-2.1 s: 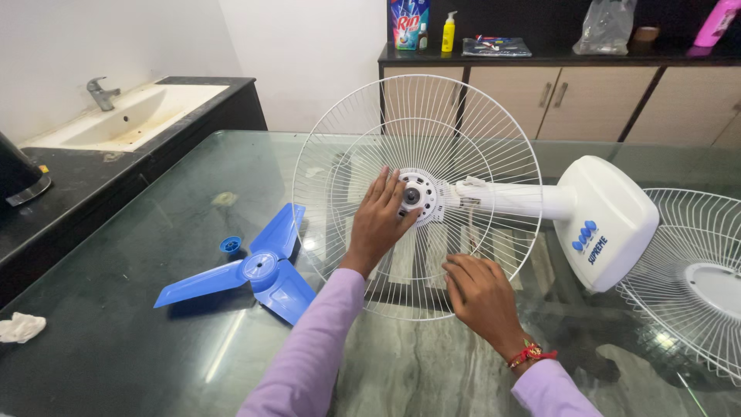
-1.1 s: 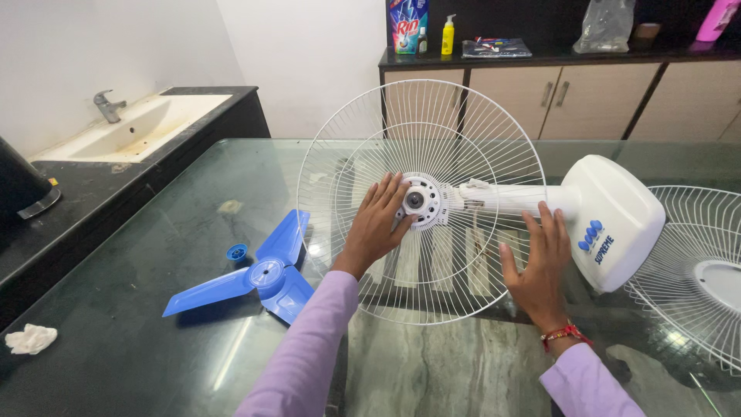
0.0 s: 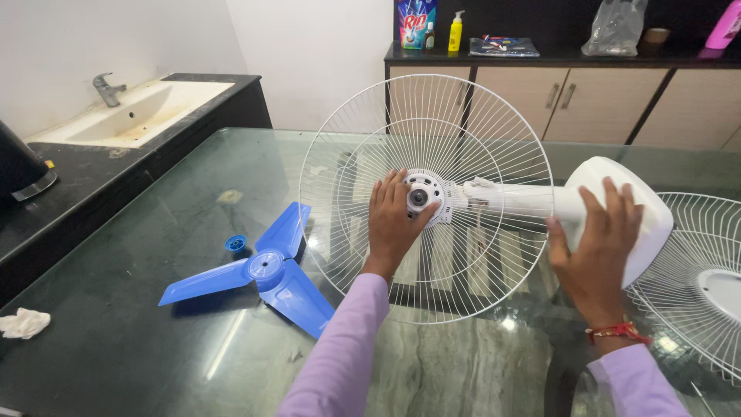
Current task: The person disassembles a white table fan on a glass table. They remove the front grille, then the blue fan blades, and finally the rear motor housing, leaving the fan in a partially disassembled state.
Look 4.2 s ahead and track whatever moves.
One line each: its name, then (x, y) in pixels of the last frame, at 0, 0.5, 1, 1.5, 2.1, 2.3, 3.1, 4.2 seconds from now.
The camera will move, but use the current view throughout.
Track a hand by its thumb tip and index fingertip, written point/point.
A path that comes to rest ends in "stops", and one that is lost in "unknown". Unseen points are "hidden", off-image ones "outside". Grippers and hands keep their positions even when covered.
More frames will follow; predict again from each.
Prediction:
left hand: (437, 206)/(411, 189) (433, 208)/(413, 176) (432, 208)/(411, 181) (437, 219)/(406, 182) (368, 221)/(367, 209) (390, 236)/(366, 200) (408, 246)/(379, 206) (410, 245)/(385, 207)
right hand: (550, 223)/(582, 194) (514, 254)/(544, 215) (516, 258)/(554, 217) (516, 255)/(556, 216) (514, 251)/(555, 214) (501, 245)/(527, 205) (417, 217)/(424, 182) (407, 215)/(424, 185)

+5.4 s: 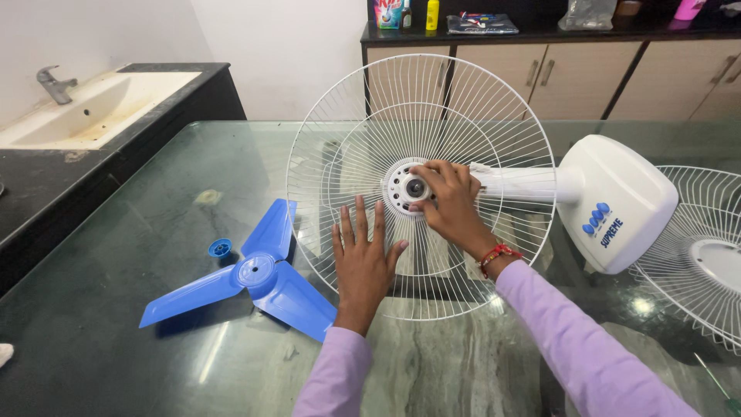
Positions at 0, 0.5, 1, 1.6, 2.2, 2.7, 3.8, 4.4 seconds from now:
left hand: (405, 240)/(379, 203) (405, 240)/(387, 202) (405, 239)/(394, 203) stops
right hand: (412, 208)/(414, 175) (415, 212)/(420, 165) (405, 210)/(417, 172) (411, 213)/(425, 167) (432, 202)/(401, 182) (400, 214)/(417, 172) stops

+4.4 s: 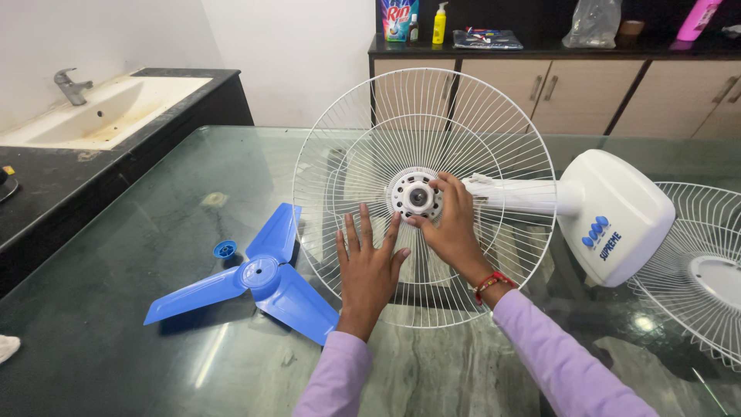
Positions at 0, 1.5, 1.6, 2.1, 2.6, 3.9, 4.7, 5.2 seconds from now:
right hand: (408, 220)/(431, 183) (404, 214)/(421, 182) (410, 220)/(411, 184) (405, 229)/(433, 187) (422, 216)/(420, 183) (429, 222)/(406, 194) (396, 215)/(435, 189) (406, 212)/(428, 185)

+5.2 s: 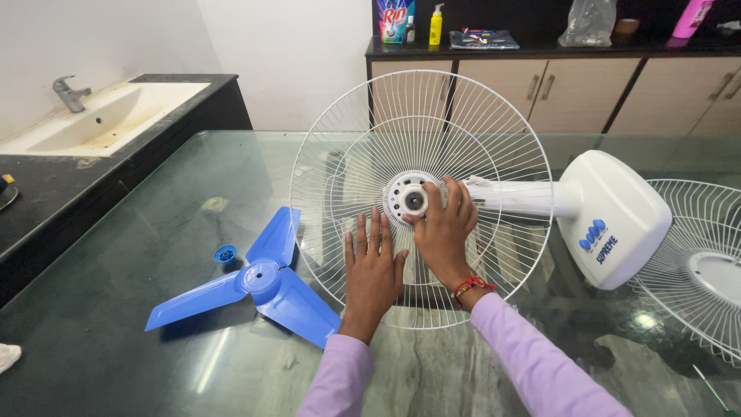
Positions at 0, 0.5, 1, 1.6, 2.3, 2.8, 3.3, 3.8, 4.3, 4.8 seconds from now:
left hand: (404, 250)/(382, 217) (402, 251)/(381, 217) (403, 251)/(379, 216) (421, 236)/(428, 186) (431, 211)/(401, 199) (416, 246)/(420, 191) (420, 225)/(412, 192) (427, 221)/(400, 200) (403, 215)/(399, 187) (419, 227)/(414, 189)
right hand: (404, 215)/(425, 187) (426, 226)/(410, 187) (472, 258)/(475, 233) (487, 275)/(502, 239) (485, 275)/(498, 244) stops

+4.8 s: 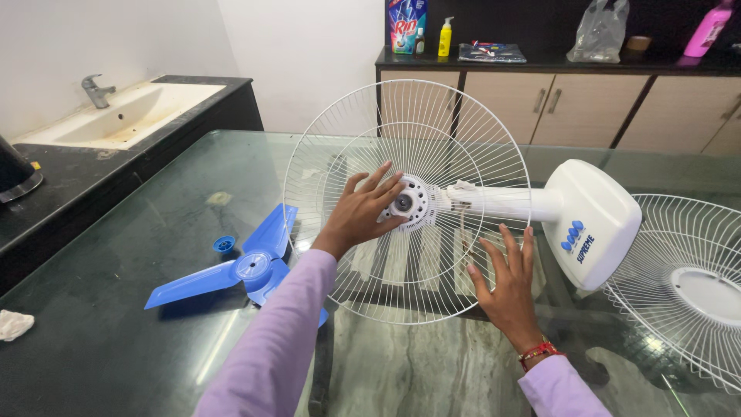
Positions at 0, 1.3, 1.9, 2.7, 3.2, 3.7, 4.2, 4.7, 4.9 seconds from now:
left hand: (406, 222)/(404, 187) (401, 223)/(406, 187) (419, 218)/(382, 191) (416, 218)/(393, 191) (425, 219)/(400, 177) (409, 222)/(401, 193) (423, 209)/(390, 188) (403, 218)/(410, 185) (418, 214)/(403, 187)

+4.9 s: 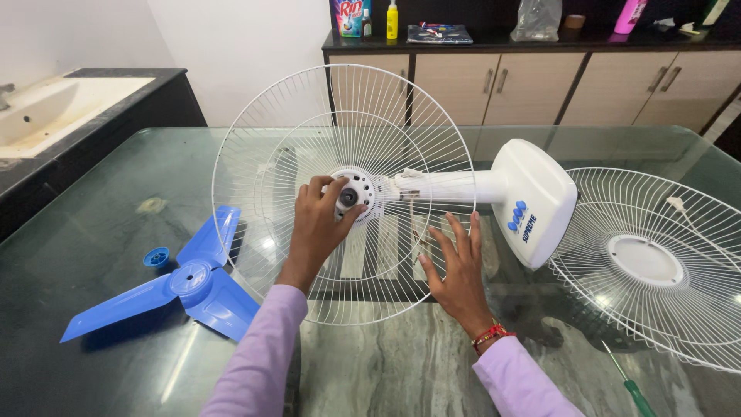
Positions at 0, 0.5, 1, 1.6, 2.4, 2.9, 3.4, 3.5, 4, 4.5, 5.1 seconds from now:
left hand: (364, 208)/(346, 181) (371, 209)/(329, 176) (355, 219)/(352, 183) (366, 219)/(345, 175) (371, 200)/(336, 201) (355, 215)/(347, 180) (355, 218)/(347, 180) (360, 218)/(347, 181) (366, 208)/(339, 191) (354, 219)/(353, 180) (370, 215)/(348, 181)

